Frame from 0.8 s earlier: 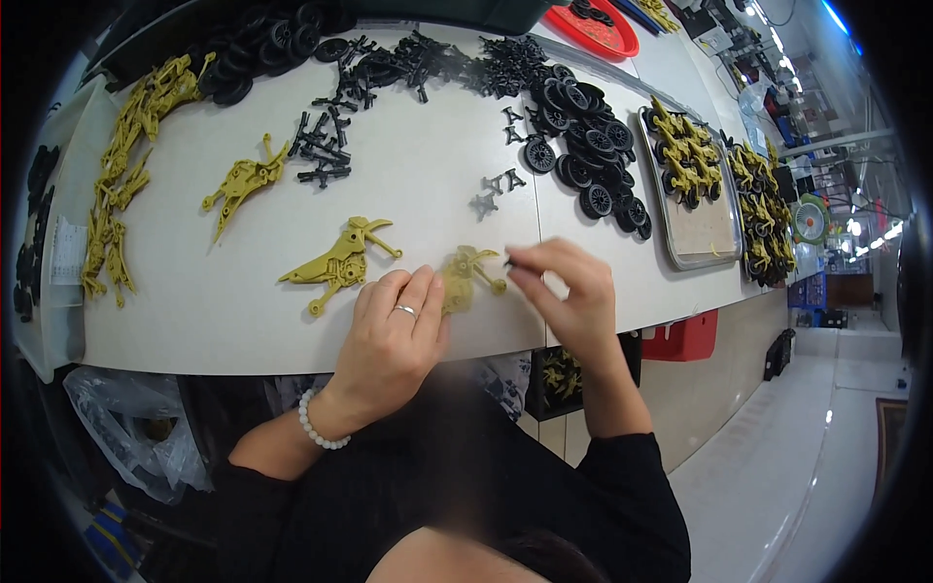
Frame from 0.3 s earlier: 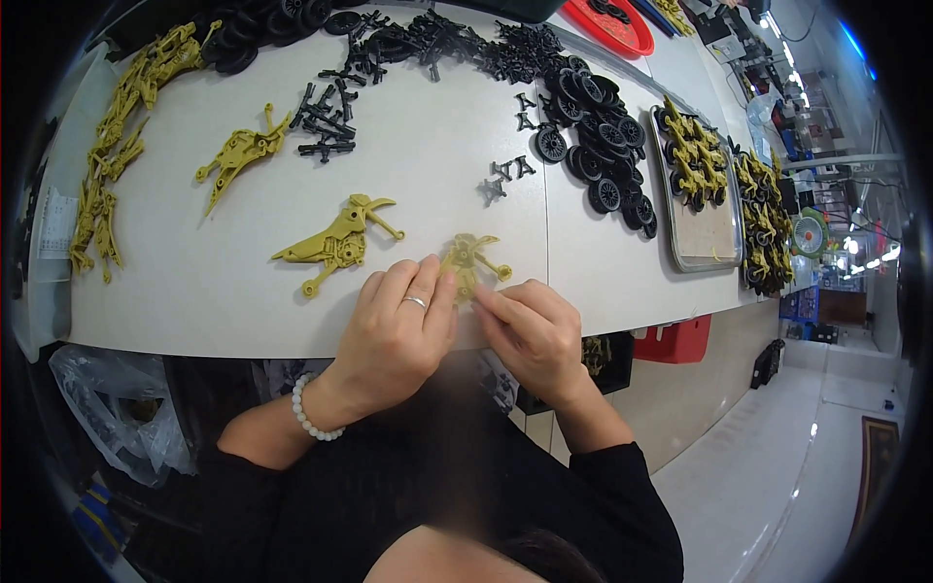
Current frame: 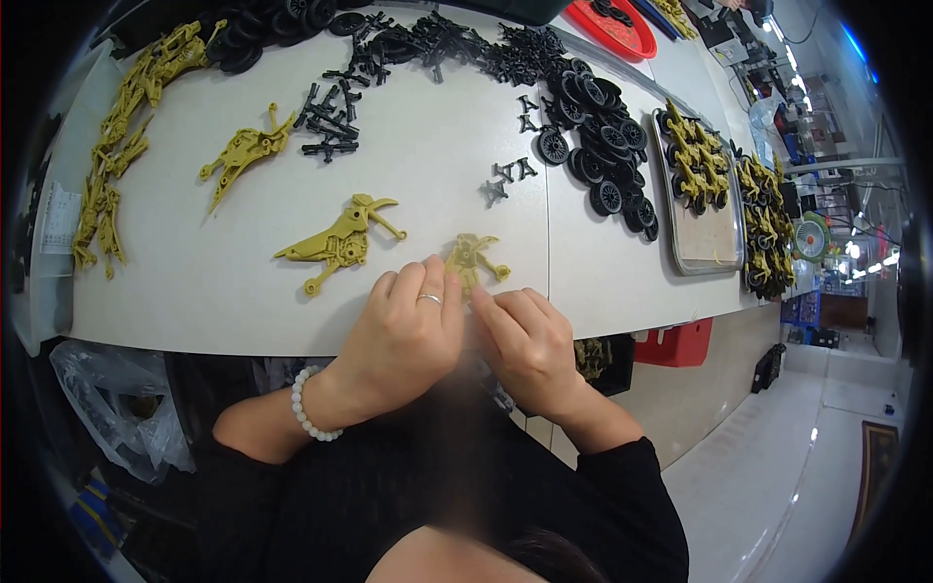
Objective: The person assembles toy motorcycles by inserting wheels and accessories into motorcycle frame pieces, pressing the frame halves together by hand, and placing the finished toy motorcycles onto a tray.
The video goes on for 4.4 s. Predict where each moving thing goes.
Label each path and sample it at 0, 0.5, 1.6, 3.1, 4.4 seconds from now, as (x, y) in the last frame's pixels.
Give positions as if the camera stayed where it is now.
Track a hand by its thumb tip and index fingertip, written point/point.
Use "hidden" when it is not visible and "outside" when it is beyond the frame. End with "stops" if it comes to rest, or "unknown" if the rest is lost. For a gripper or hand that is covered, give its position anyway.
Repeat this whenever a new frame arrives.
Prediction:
yellow motorcycle frame half: (464, 267) (458, 271) (457, 281) (445, 280) (445, 280)
small black kickstand: (479, 298) (456, 326) stops
black spoked toy wheel: (553, 147) (553, 147) (553, 147) (541, 162) (553, 215)
left hand: (438, 313)/(445, 273) (424, 312)/(441, 276) (403, 319)/(443, 289) (233, 184)/(236, 148) (319, 35)/(336, 7)
right hand: (479, 314)/(475, 292) (463, 100)/(479, 88) (491, 253)/(481, 246) (528, 177)/(527, 155) (558, 242)/(559, 192)

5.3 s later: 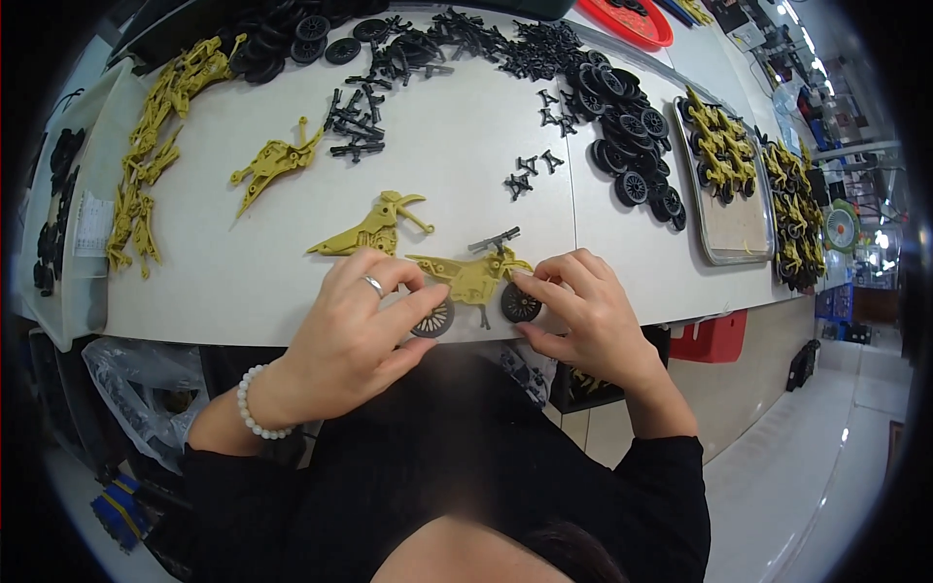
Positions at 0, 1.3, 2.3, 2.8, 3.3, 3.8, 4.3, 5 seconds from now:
yellow motorcycle frame half: (471, 278) (468, 271) (480, 283) (475, 282) (471, 281) (468, 285) (470, 284) (433, 251)
yellow motorcycle frame half: (370, 233) (344, 215) (472, 273) (469, 273) (465, 275) (467, 293) (469, 292) (443, 259)
black toy handlebar: (494, 239) (494, 239) (494, 239) (494, 239) (494, 234) (512, 258) (513, 262) (424, 206)
black spoked toy wheel: (520, 300) (520, 295) (522, 296) (518, 299) (517, 296) hidden hidden (523, 236)
black spoked toy wheel: (430, 313) (423, 298) hidden hidden hidden (406, 307) (408, 309) (441, 305)
left hand: (413, 339)/(439, 291) (327, 246)/(324, 210) (442, 298)/(450, 266) (444, 292)/(452, 257) (441, 305)/(450, 262) (456, 314)/(443, 278) (462, 310)/(456, 277) (452, 278)/(453, 254)
right hand: (533, 324)/(520, 277) (535, 291)/(534, 244) (523, 310)/(523, 247) (511, 311)/(521, 248) (485, 281)/(511, 252) (494, 297)/(506, 259) (496, 292)/(497, 265) (474, 297)/(476, 252)

